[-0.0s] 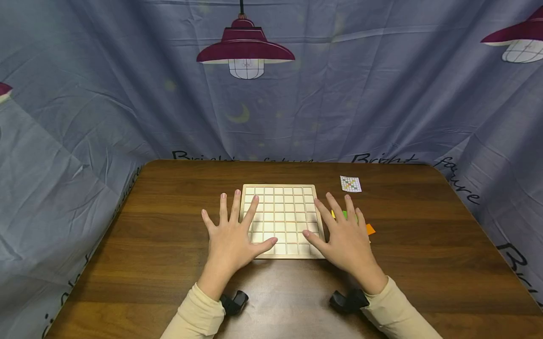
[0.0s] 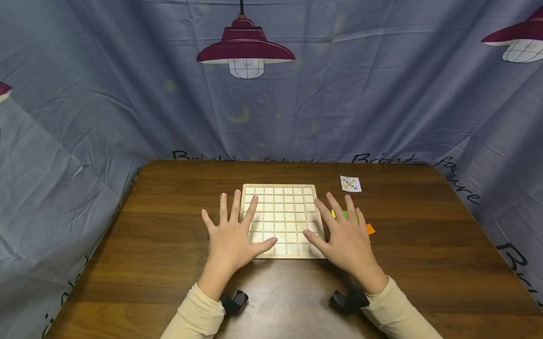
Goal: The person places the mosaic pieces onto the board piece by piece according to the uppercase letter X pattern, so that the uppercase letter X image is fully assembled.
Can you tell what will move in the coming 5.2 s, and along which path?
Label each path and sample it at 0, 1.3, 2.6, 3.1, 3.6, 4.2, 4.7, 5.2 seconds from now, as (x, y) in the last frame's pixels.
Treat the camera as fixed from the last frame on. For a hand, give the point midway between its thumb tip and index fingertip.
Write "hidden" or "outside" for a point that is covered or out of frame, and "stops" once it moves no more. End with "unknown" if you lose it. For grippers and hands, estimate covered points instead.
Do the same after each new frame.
yellow square tile: hidden (363, 238) (308, 198) (299, 196) stops

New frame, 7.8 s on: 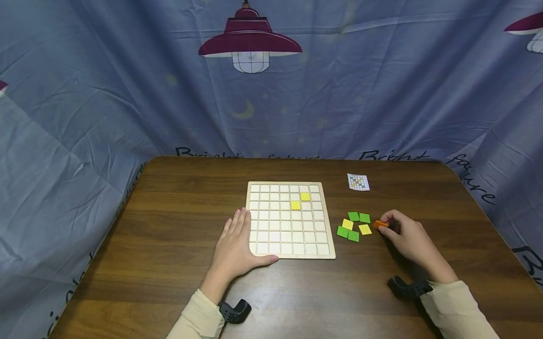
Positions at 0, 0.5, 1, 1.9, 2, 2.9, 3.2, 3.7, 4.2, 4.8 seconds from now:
yellow square tile: (348, 224) (348, 224) (348, 224) (348, 224) (348, 224) (334, 217) (297, 219) (276, 221) stops
orange square tile: (381, 224) (337, 211) (288, 212) stops
right hand: (385, 226) (343, 212) (293, 214) (325, 219) (336, 220) (334, 219) (299, 222) (277, 225) (296, 230) (363, 229)

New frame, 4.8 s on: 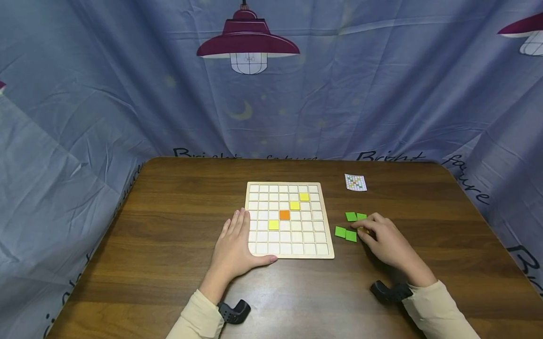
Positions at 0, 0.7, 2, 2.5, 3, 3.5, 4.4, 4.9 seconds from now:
yellow square tile: (363, 230) (365, 231) (278, 226) (263, 231) (261, 236) stops
green square tile: (351, 217) (351, 217) (351, 217) (351, 217) (351, 217) (351, 215) (351, 212) (313, 196)
right hand: (360, 229) (370, 233) (284, 227) (268, 233) (269, 240) (317, 218) (355, 214) (317, 197)

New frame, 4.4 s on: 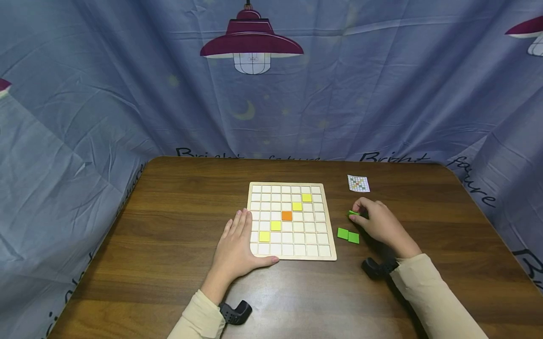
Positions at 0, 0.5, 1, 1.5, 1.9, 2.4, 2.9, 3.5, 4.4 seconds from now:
green square tile: (354, 214) (315, 197) (276, 193) (265, 194) stops
green square tile: (364, 220) (364, 220) (364, 220) (364, 220) (364, 220) (363, 219) (363, 219) (358, 216) (286, 202)
right hand: (358, 215) (319, 198) (281, 195) (269, 196) (272, 201) (320, 205) (371, 217) (365, 218) (291, 203)

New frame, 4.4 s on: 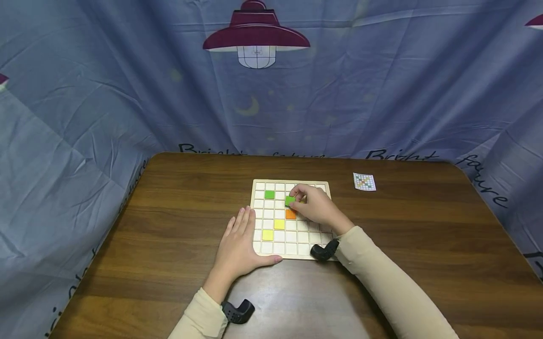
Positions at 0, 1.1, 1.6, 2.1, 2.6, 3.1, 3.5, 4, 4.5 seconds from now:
green square tile: hidden hidden (349, 232) (343, 222) (307, 224) (302, 226) stops
right hand: (295, 202) (324, 218) (355, 234) (347, 224) (311, 225) (308, 229) (338, 227) (364, 238) (354, 236)

